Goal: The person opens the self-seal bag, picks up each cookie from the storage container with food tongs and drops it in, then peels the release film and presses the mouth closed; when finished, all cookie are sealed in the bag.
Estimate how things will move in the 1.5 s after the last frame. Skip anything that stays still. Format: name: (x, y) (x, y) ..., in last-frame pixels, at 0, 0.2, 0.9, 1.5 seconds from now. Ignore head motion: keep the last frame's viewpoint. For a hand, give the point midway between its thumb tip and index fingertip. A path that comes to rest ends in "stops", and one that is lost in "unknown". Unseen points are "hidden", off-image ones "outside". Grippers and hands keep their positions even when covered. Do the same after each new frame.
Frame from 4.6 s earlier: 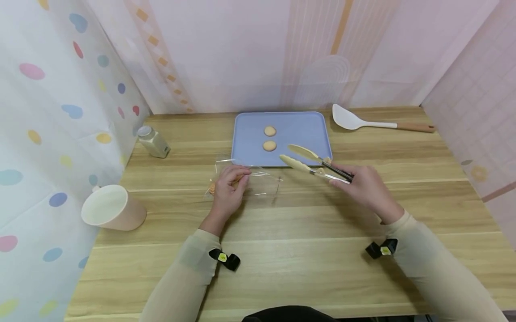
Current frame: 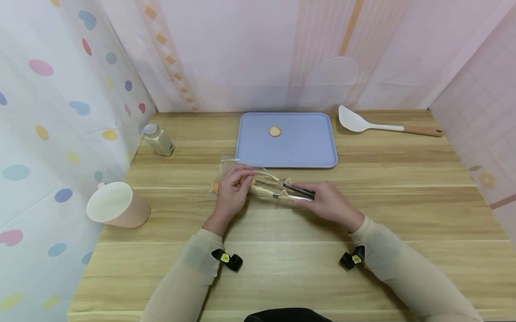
cream-tipped metal food tongs: (282, 191) (277, 190) (272, 187) (284, 192)
right hand: (281, 193) (275, 192) (271, 188) (281, 193)

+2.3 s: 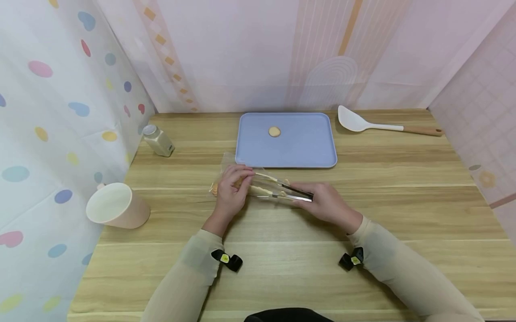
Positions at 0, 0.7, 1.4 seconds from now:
cream-tipped metal food tongs: (281, 191) (326, 183) (304, 145)
right hand: (279, 193) (323, 187) (300, 150)

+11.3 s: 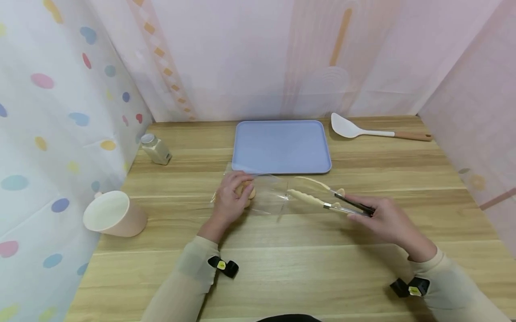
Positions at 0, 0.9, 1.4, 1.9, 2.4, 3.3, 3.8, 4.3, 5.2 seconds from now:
cream-tipped metal food tongs: hidden (371, 178) (383, 175) stops
clear self-seal bag: hidden (256, 195) (254, 195) (254, 195) (253, 195) (251, 195) (251, 195) (251, 204) (258, 213)
small round cookie: (251, 192) (249, 192) (248, 195) (247, 195) (247, 196) (247, 195) (246, 194) (248, 202) (253, 214)

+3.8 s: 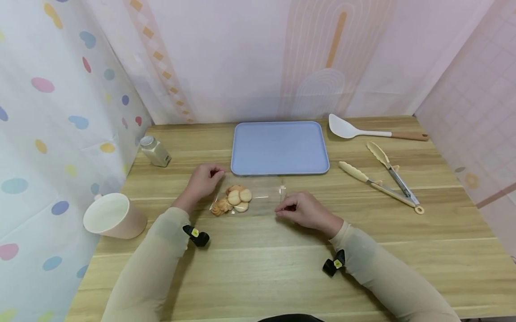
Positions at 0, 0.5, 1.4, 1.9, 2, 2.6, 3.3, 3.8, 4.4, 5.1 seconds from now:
clear self-seal bag: (250, 196) (250, 205) (257, 213) (255, 215) (256, 215) stops
small round cookie: (245, 195) (247, 203) (252, 214) stops
left hand: (212, 173) (204, 193) (245, 181) (257, 179) (257, 179) (258, 178) stops
right hand: (265, 213) (276, 212) (281, 209) (270, 188) (267, 186) (257, 180) (260, 179) (263, 179) (263, 179) (268, 180)

